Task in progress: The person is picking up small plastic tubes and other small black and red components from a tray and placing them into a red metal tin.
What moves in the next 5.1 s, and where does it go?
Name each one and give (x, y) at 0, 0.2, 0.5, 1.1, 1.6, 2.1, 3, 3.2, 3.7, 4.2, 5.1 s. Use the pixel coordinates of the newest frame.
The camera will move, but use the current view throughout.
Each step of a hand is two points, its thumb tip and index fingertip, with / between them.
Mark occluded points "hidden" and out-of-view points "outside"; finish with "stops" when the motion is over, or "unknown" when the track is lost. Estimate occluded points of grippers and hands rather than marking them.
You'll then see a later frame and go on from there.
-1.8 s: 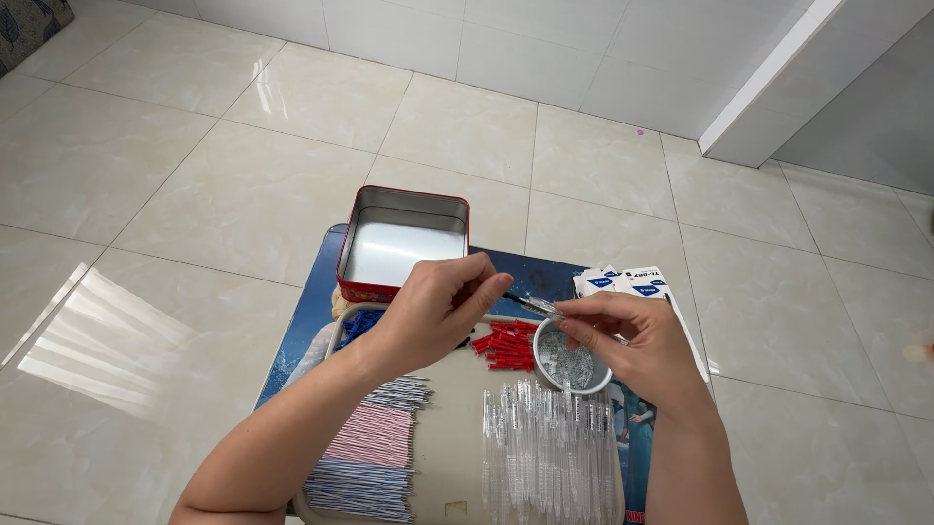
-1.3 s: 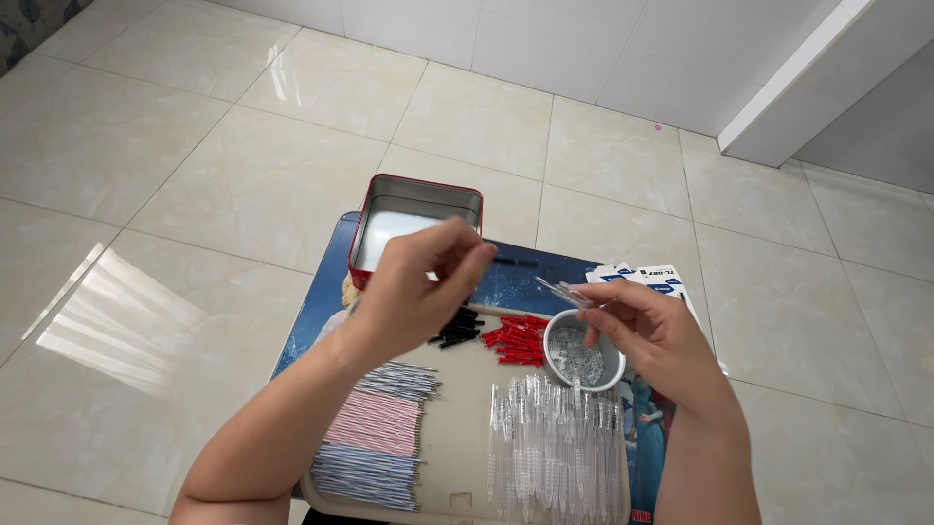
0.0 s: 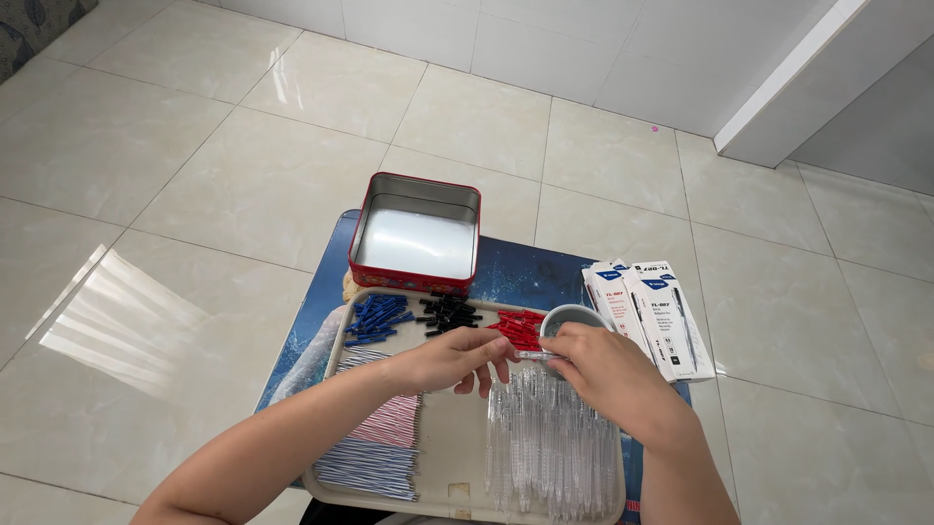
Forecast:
clear plastic pen barrel: (537, 356) (529, 361) (521, 371) (582, 353) (550, 349) (590, 329) (612, 417) (607, 419) (649, 430) (649, 454) (622, 438)
black-striped pen refill: hidden hidden hidden (501, 360) (502, 355) (482, 332) (387, 365) (385, 364) stops
left hand: (507, 342)/(518, 367) (508, 347)/(523, 366) (502, 367)/(496, 392) (478, 362)/(486, 377) (474, 358)/(488, 368) (453, 335)/(464, 344) (378, 369)/(384, 364) (375, 365)/(380, 360) (372, 364)/(376, 361) stops
right hand: (548, 365)/(534, 355) (536, 373)/(521, 352) (529, 375)/(515, 363) (591, 364)/(570, 340) (549, 360)/(538, 367) (588, 339)/(584, 331) (600, 419)/(627, 468) (604, 424)/(628, 470) (644, 433)/(645, 472) (659, 457)/(680, 469) (606, 440)/(628, 464)

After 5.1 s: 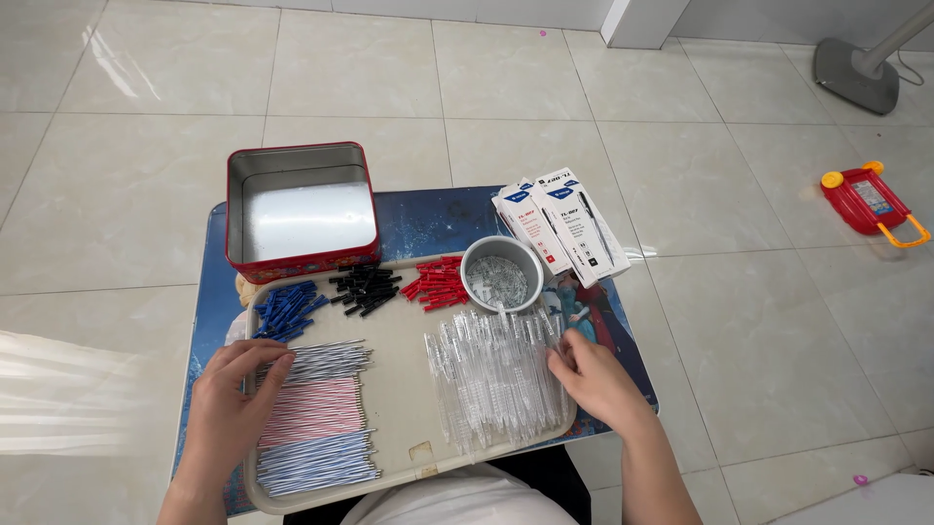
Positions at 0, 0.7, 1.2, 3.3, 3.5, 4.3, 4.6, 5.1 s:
black-striped pen refill: (302, 351) (301, 353) (290, 350) (322, 243) hidden hidden hidden hidden
clear plastic pen barrel: hidden hidden hidden hidden hidden (498, 335) (492, 331) (535, 446)
left hand: (287, 362)/(292, 357) (285, 363)/(291, 355) (268, 354)/(277, 352) (329, 242)/(333, 243) (337, 259)/(329, 262) (330, 354)/(324, 348) (323, 354)/(317, 354) (381, 377)/(387, 354)
right hand: (547, 353)/(571, 368) (561, 362)/(557, 337) (570, 349)/(564, 337) unknown

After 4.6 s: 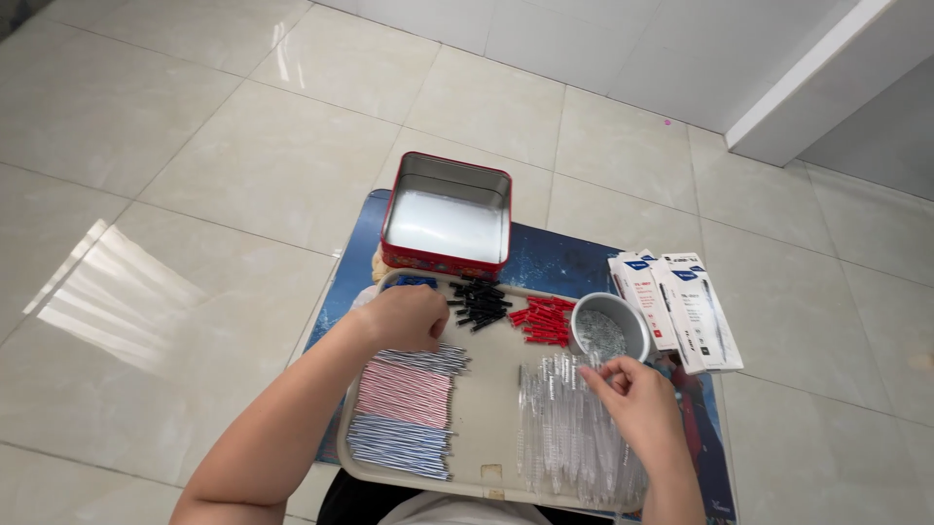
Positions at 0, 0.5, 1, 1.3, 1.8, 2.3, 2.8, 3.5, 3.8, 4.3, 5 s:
clear plastic pen barrel: (601, 382) (622, 510) (632, 478) (638, 462) (646, 438) hidden hidden hidden hidden hidden hidden
left hand: (429, 347)/(426, 345) (485, 386)/(494, 367) outside outside (627, 493)/(623, 500) (530, 421)/(520, 410) (415, 352)/(413, 333) (422, 354)/(418, 350) (423, 353)/(417, 346) (428, 342)/(417, 342) (422, 351)/(423, 352)
right hand: (582, 370)/(600, 393) (679, 330)/(656, 340) (669, 455)/(661, 447) (667, 420)/(662, 392) (686, 424)/(666, 394) (666, 415)/(667, 394) (576, 403)/(592, 401) (563, 395)/(578, 413) (558, 390)/(572, 406) (491, 436)/(518, 437) (514, 396)/(520, 393)

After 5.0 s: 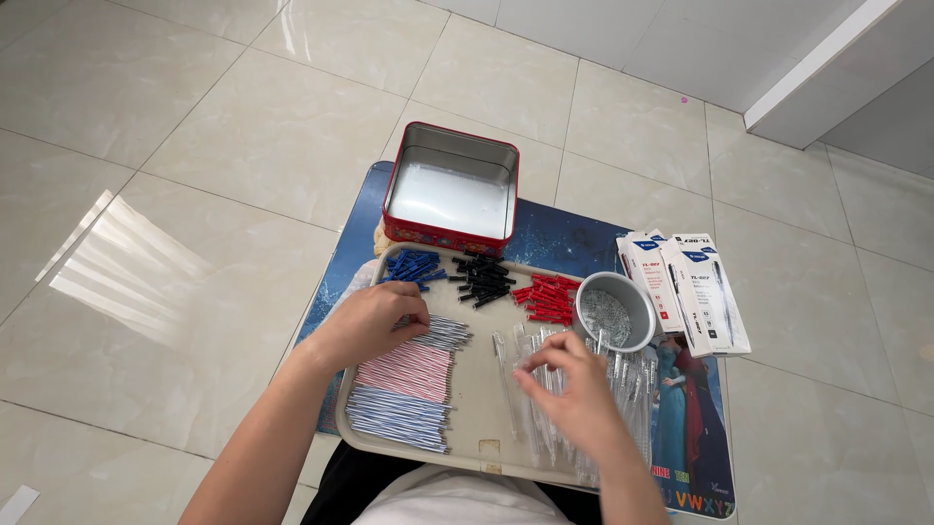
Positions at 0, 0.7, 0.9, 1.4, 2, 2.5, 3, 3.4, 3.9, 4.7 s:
clear plastic pen barrel: (543, 373) (618, 309) (611, 311) (616, 314) (604, 289) (612, 301) (609, 299) (604, 302) (605, 300) (566, 281)
black-striped pen refill: (428, 321) (432, 301) (434, 302) (437, 304) (440, 306) (535, 272) (532, 277) (531, 284) (536, 292) (525, 270)
left hand: (424, 328)/(424, 329) (415, 305)/(422, 303) (417, 306)/(426, 304) (421, 310)/(431, 306) (424, 309)/(434, 307) (510, 267)/(511, 267) (507, 271)/(506, 268) (513, 277)/(512, 275) (519, 294)/(521, 294) (508, 276)/(508, 274)
right hand: (516, 375)/(522, 372) (628, 329)/(621, 331) (628, 325)/(614, 322) (618, 323)/(608, 314) (606, 307)/(610, 310) (572, 304)/(574, 292) (569, 301)/(571, 290) (564, 302)/(566, 292) (592, 306)/(575, 267) (577, 294)/(564, 283)

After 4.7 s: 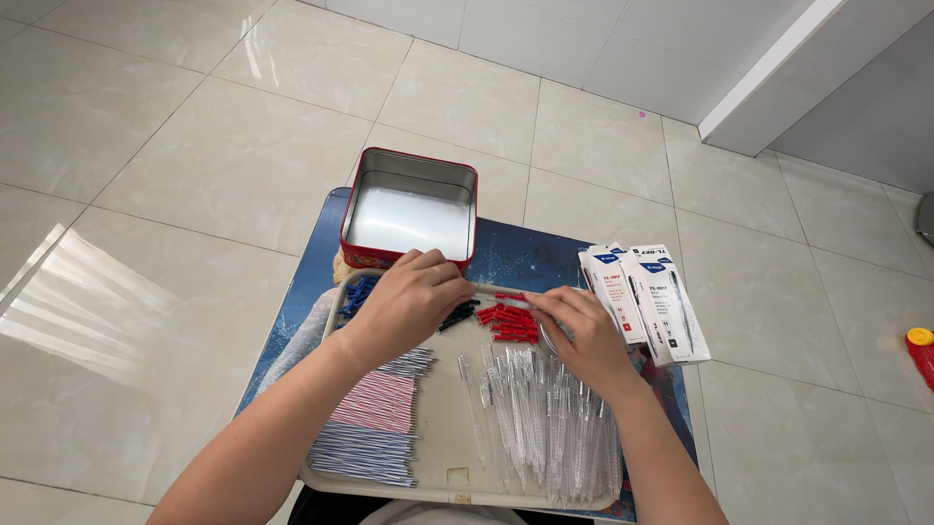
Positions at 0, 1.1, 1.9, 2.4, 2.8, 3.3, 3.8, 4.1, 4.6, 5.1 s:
clear plastic pen barrel: (525, 299) (563, 302) (523, 315) (524, 315) (523, 320) (520, 330) (521, 333) (520, 335) (518, 331) hidden
black pen clicker: hidden (453, 300) (480, 304) (485, 308) (485, 310) (485, 322) (494, 327) (497, 329) (498, 325) hidden
left hand: (467, 297)/(468, 296) (432, 322)/(442, 311) (459, 309)/(467, 304) (459, 309)/(470, 307) (460, 311)/(469, 310) (464, 317)/(472, 304) (476, 333)/(485, 325) (479, 335)/(488, 326) (481, 332)/(488, 323) (372, 210)/(377, 198)
right hand: (538, 312)/(524, 301) (553, 307)/(544, 293) (529, 319)/(516, 304) (531, 318)/(515, 302) (528, 325)/(511, 308) (523, 332)/(511, 314) (517, 335)/(506, 322) (515, 337)/(504, 320) (522, 331)/(516, 330) (569, 295)/(567, 283)

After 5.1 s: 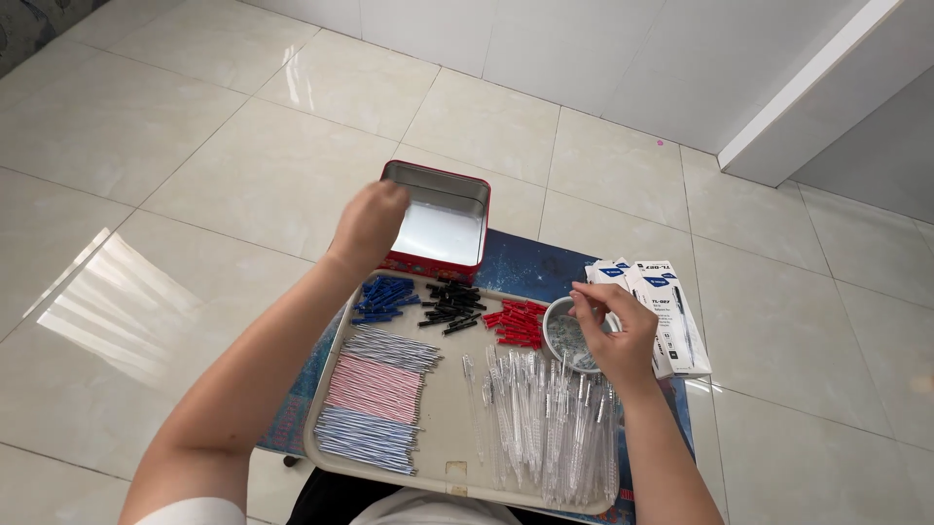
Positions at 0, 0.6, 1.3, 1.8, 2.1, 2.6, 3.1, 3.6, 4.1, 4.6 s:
black-striped pen refill: hidden hidden hidden hidden hidden (407, 345) (468, 297) (484, 291) (500, 310) (504, 327)
left hand: (393, 216)/(398, 205) (385, 242)/(389, 236) (485, 391)/(508, 379) (474, 368)/(482, 359) (396, 350)/(402, 341) (396, 345)/(402, 343) (447, 303)/(448, 300) (468, 294)/(470, 292) (485, 307)/(490, 303) (490, 325)/(494, 326)
right hand: (570, 298)/(568, 286) (593, 286)/(590, 279) (567, 300)/(563, 299) (556, 311)/(554, 307) (542, 330)/(539, 326) (581, 334)/(571, 323) (562, 329)/(561, 328) (563, 319)/(566, 315) (539, 329)/(530, 317) (521, 333)/(513, 318)

